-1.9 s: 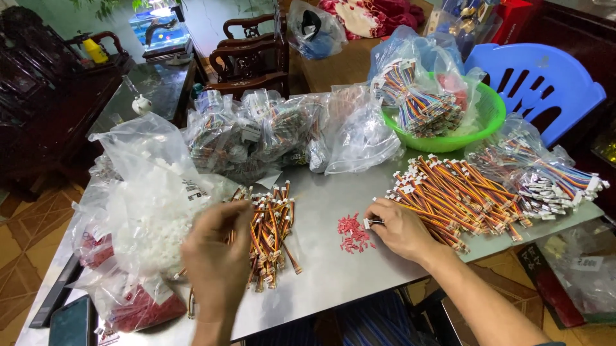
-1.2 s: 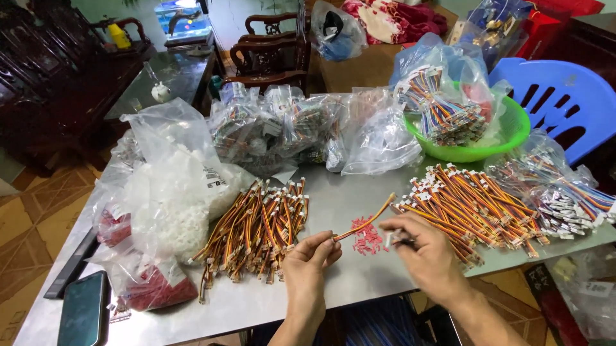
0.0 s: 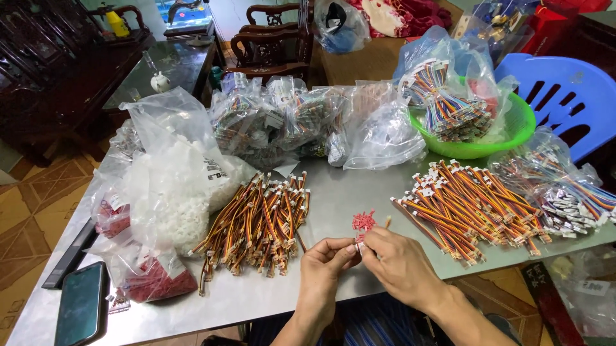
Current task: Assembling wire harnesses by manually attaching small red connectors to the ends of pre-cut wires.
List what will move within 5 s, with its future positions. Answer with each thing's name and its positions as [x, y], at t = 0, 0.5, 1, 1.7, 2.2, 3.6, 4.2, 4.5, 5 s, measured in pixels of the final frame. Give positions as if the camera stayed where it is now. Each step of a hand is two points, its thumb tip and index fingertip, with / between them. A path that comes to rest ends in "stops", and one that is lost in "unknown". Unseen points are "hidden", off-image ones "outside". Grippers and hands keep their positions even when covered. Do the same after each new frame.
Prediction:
small white connector tool with black handle: [362, 249] [357, 246] [435, 204] [390, 221] [418, 216] [364, 248] [362, 247] [377, 238] [428, 205]
orange multicolor wire harness: [373, 237] [371, 234] [420, 223] hidden hidden hidden hidden hidden hidden
orange multicolor wire harness: hidden hidden hidden [248, 171] [356, 216] [380, 232] [378, 232] [377, 237] [419, 222]
left hand: [356, 246]/[356, 242] [352, 246]/[350, 242] [282, 197]/[276, 194] [246, 173]/[253, 166] [316, 230]/[315, 223] [354, 246]/[352, 240] [352, 244]/[352, 240] [351, 244]/[349, 239] [287, 193]/[281, 186]
right hand: [365, 246]/[378, 257] [358, 248]/[367, 254] [427, 213]/[437, 196] [392, 227]/[393, 221] [412, 217]/[405, 207] [366, 247]/[378, 255] [364, 246]/[379, 256] [360, 254]/[370, 213] [419, 213]/[423, 205]

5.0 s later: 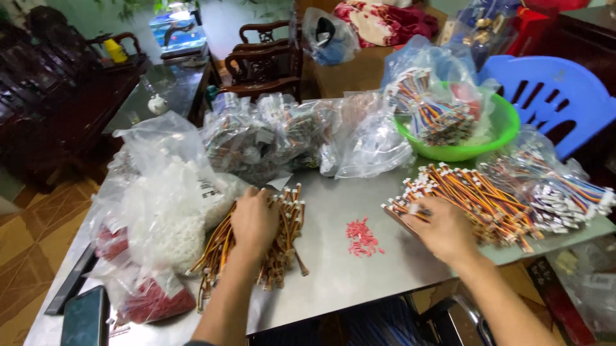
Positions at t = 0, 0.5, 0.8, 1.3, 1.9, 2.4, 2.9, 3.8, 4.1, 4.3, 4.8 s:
small white connector tool with black handle: [417, 210] [373, 218] [390, 221] [372, 213] [378, 247] [361, 257] [360, 253] [427, 209] [408, 219] [393, 235] [387, 237]
orange multicolor wire harness: hidden [249, 187] [280, 195] [308, 193] [367, 239] [378, 243] [378, 245] [413, 227] hidden hidden hidden
orange multicolor wire harness: hidden hidden hidden hidden hidden hidden hidden hidden hidden [264, 198] [235, 192]
left hand: [280, 206]/[274, 199] [245, 189]/[249, 178] [245, 203]/[242, 194] [274, 222]/[272, 209] [332, 247]/[334, 240] [343, 253]/[342, 244] [343, 252]/[342, 245] [294, 210]/[290, 198] [284, 200]/[284, 196] [269, 190]/[270, 183] [238, 190]/[239, 184]
right hand: [409, 217]/[413, 210] [379, 222]/[365, 218] [392, 223]/[384, 221] [377, 217]/[373, 211] [381, 249]/[360, 235] [355, 256]/[345, 247] [358, 249]/[368, 261] [418, 215]/[427, 213] [405, 230]/[399, 221] [390, 243]/[380, 233] [385, 241]/[374, 239]

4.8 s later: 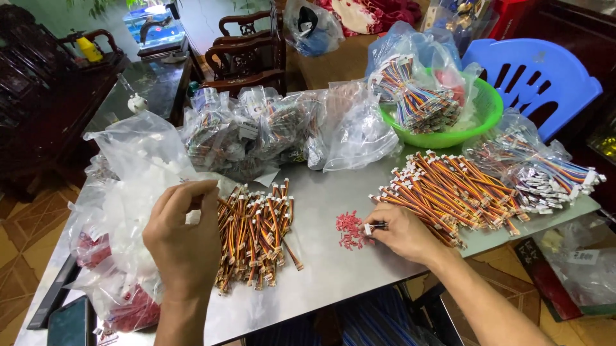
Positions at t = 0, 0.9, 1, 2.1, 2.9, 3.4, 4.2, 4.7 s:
small white connector tool with black handle: [373, 228] [361, 240] [356, 244] [345, 246] [397, 203] [376, 223] stops
orange multicolor wire harness: [211, 192] [356, 229] [362, 229] [360, 236] [395, 215] hidden hidden hidden
left hand: [214, 191]/[215, 184] [323, 240]/[324, 232] [329, 241]/[330, 234] [340, 246]/[339, 241] [278, 203]/[263, 197] [274, 203]/[267, 200] [316, 220]/[324, 213] [283, 249]/[271, 226]
right hand: [372, 232]/[361, 231] [356, 244]/[340, 231] [361, 244]/[339, 227] [348, 245]/[358, 255] [391, 211]/[389, 207] [374, 231]/[367, 223] [378, 221]/[368, 214] [376, 226]/[364, 221]

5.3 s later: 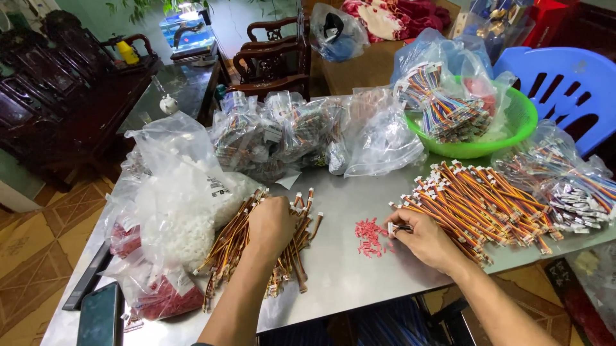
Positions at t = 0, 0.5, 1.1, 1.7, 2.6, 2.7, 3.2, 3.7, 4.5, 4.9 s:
small white connector tool with black handle: [396, 228] [396, 229] [399, 222] [424, 208] [360, 265] [358, 264] [356, 258] [417, 218] [396, 242] [395, 241]
orange multicolor wire harness: hidden hidden [297, 203] [352, 222] [371, 246] [369, 245] [374, 243] [420, 218] hidden hidden
orange multicolor wire harness: hidden hidden hidden hidden hidden hidden hidden hidden [303, 211] [353, 214]
left hand: [294, 220]/[285, 219] [293, 223]/[287, 220] [301, 207]/[299, 202] [324, 247]/[324, 236] [345, 255]/[345, 247] [344, 255]/[343, 245] [352, 258]/[352, 251] [339, 231]/[333, 217] [305, 205]/[308, 203] [319, 236]/[317, 227]
right hand: [395, 235]/[383, 227] [395, 235]/[383, 226] [400, 228]/[390, 217] [407, 210]/[406, 198] [360, 264]/[340, 249] [357, 266]/[337, 246] [360, 258]/[370, 267] [409, 225]/[412, 225] [398, 248]/[393, 244] [410, 244]/[389, 232]

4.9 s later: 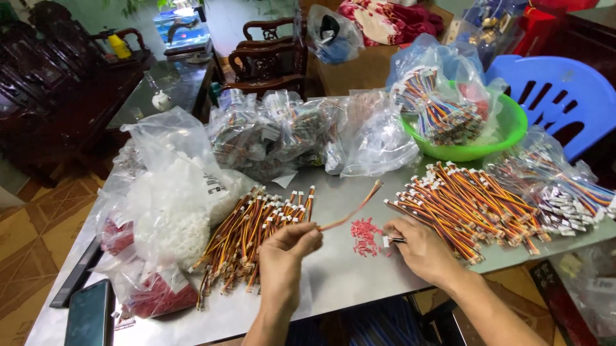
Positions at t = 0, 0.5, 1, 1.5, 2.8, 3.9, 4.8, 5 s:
small white connector tool with black handle: [392, 240] [377, 250] [363, 258] [362, 252] [399, 243] [411, 224] [372, 249] [361, 256]
orange multicolor wire harness: [352, 212] [369, 230] [378, 234] [380, 235] hidden hidden hidden hidden
orange multicolor wire harness: hidden hidden hidden hidden hidden [317, 197] [365, 236] [379, 236]
left hand: [318, 234]/[316, 225] [333, 244]/[333, 238] [347, 252]/[346, 245] [348, 252]/[347, 246] [311, 200]/[309, 199] [325, 193]/[323, 189] [332, 243]/[334, 234] [339, 245]/[341, 235]
right hand: [406, 243]/[385, 232] [367, 251]/[355, 238] [365, 258]/[348, 249] [361, 249]/[372, 261] [393, 261]/[392, 253] [412, 227]/[401, 220] [366, 249]/[358, 234] [368, 254]/[348, 239]

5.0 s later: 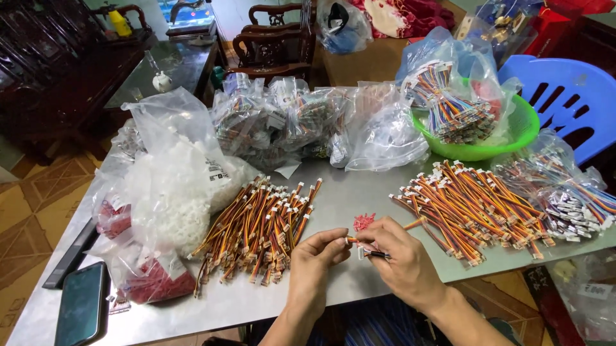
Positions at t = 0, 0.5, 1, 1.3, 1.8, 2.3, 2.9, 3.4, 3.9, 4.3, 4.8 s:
small white connector tool with black handle: [368, 253] [364, 255] [358, 246] [379, 234] [409, 221] [403, 225] [387, 240] [392, 233] [365, 250] [362, 254] [356, 247]
orange multicolor wire harness: hidden hidden hidden hidden hidden [316, 196] [343, 199] [363, 212] [377, 229] [367, 232] [374, 229]
left hand: [345, 240]/[346, 231] [348, 245]/[349, 236] [353, 247]/[354, 240] [355, 239]/[356, 231] [313, 196]/[310, 191] [323, 184]/[325, 177] [329, 236]/[329, 229] [332, 239]/[331, 230] [345, 243]/[345, 235] [345, 246]/[346, 239] [353, 250]/[353, 243]
right hand: [374, 251]/[355, 236] [355, 255]/[346, 239] [359, 247]/[371, 257] [369, 244]/[379, 238] [402, 231]/[398, 223] [405, 230]/[396, 218] [393, 244]/[387, 242] [388, 235]/[375, 227] [367, 251]/[351, 237] [359, 255]/[343, 237] [358, 247]/[370, 258]

